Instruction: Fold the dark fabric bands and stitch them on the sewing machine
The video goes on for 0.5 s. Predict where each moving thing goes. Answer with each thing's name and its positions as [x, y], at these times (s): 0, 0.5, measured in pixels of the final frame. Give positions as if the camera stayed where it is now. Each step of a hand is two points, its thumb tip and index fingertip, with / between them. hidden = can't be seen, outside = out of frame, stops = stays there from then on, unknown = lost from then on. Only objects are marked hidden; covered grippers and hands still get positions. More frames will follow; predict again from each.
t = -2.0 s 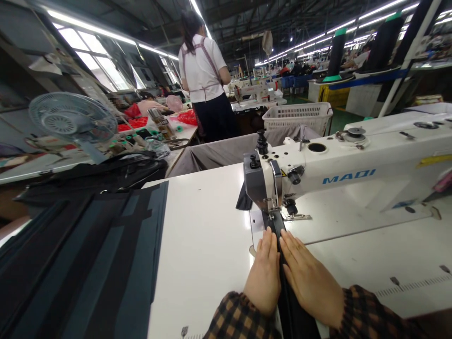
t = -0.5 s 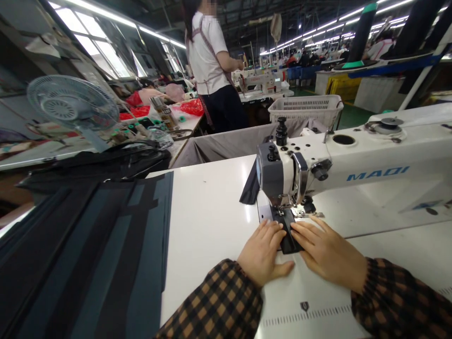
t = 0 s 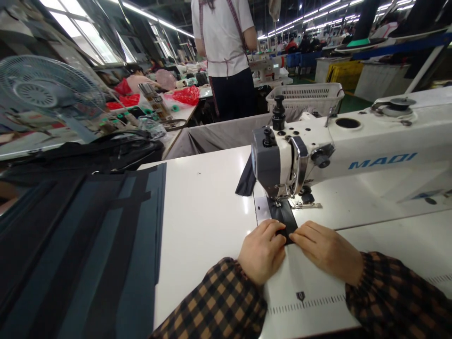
left hand: [281, 247]/[287, 245] [276, 233]/[282, 229]
right hand: [299, 244]/[291, 242] [289, 229]/[285, 230]

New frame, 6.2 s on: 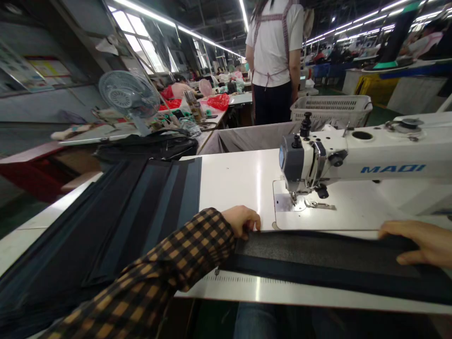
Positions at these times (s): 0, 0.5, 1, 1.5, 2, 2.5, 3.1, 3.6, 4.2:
dark fabric band: [332, 259] [320, 269] [306, 293] [301, 275] [307, 279] [308, 280] [310, 258] [310, 255] [311, 260]
left hand: [245, 238]/[259, 231] [247, 244]/[257, 235] [301, 257]/[301, 243] [283, 245]/[276, 227] [293, 241]/[293, 220] [293, 239]/[293, 218] [298, 226]/[293, 208] [297, 221]/[293, 204] [296, 218]/[299, 211]

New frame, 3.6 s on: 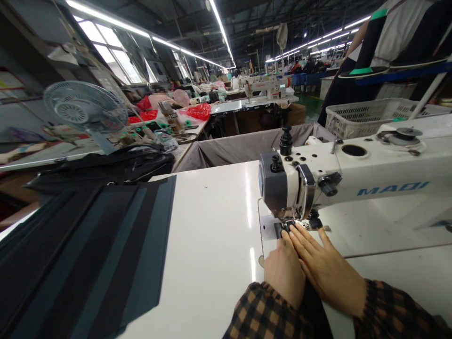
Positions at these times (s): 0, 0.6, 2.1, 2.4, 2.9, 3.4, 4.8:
dark fabric band: [314, 309] [316, 318] outside outside [310, 321] outside [316, 328]
left hand: [293, 257]/[286, 232] [291, 255]/[294, 242] [300, 295]/[294, 263] [301, 296]/[294, 262] [294, 286]/[301, 259] [297, 280]/[296, 253] [295, 265]/[291, 261]
right hand: [303, 258]/[286, 236] [307, 265]/[288, 241] outside [320, 294]/[306, 264] [313, 300]/[301, 266] [314, 294]/[297, 261] [313, 288]/[297, 259]

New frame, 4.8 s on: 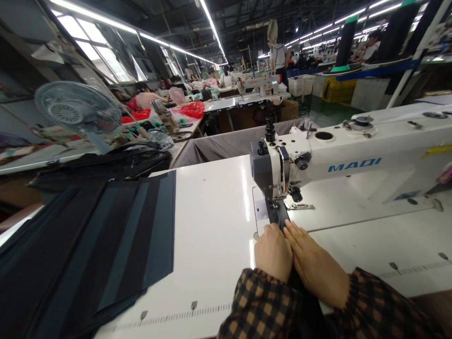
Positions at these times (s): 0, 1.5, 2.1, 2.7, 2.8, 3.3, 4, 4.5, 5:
dark fabric band: [296, 281] [285, 255] [280, 218] [279, 210] [278, 211] [277, 211] [277, 213] [277, 212] [276, 207]
left hand: [280, 236]/[278, 234] [273, 242]/[278, 216] [278, 238]/[280, 217] [275, 237]/[282, 218] [278, 241]/[283, 220] [276, 247]/[283, 241] [281, 247]/[285, 240] [282, 243]/[285, 238] [276, 229]/[281, 221]
right hand: [295, 254]/[282, 233] [288, 248]/[280, 224] [291, 248]/[279, 224] [289, 244]/[279, 222] [289, 245]/[279, 224] [296, 243]/[287, 241] [294, 244]/[291, 247] [293, 247]/[288, 248] [288, 232]/[283, 232]

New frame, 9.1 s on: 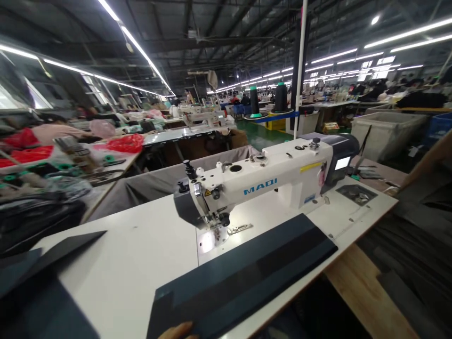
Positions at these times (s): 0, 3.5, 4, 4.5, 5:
dark fabric band: hidden [263, 287] [258, 305] outside [235, 333]

